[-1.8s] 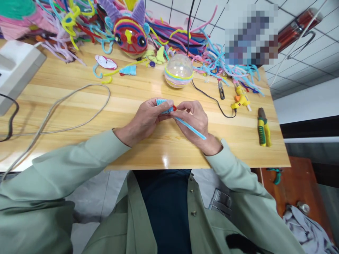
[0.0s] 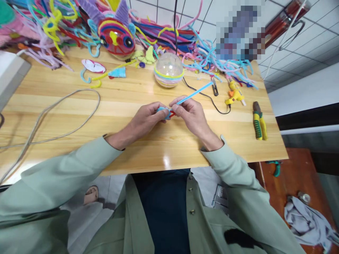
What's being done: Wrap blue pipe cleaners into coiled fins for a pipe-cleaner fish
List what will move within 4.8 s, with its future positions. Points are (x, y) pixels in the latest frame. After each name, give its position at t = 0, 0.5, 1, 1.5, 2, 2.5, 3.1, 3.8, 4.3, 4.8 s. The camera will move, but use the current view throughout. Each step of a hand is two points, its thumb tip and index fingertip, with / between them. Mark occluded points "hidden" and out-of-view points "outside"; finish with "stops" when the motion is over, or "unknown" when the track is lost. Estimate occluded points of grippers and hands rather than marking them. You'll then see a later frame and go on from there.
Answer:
blue pipe cleaner coiled on a red fin frame: (166, 112) (168, 115) (171, 117) (168, 118) (168, 119) (167, 120) (164, 116) (162, 111) (160, 110) (163, 110)
left hand: (175, 110)/(169, 116) (177, 115)/(171, 116) (179, 112)/(173, 115) (174, 114)/(172, 116) (178, 115)/(173, 116) (177, 117)/(172, 117) (170, 110)/(165, 111) (172, 101)/(165, 107) (168, 99)/(163, 105) (172, 99)/(164, 105)
right hand: (170, 105)/(171, 106) (166, 107)/(168, 107) (170, 106)/(171, 105) (169, 107)/(170, 106) (168, 109)/(171, 107) (170, 108)/(173, 110) (169, 113)/(166, 113) (170, 114)/(163, 111) (168, 108)/(171, 111) (160, 110)/(169, 114)

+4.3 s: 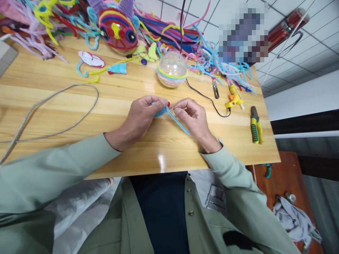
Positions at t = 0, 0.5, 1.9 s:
right hand: (172, 109)/(173, 112) (163, 111)/(170, 115) (179, 107)/(173, 104)

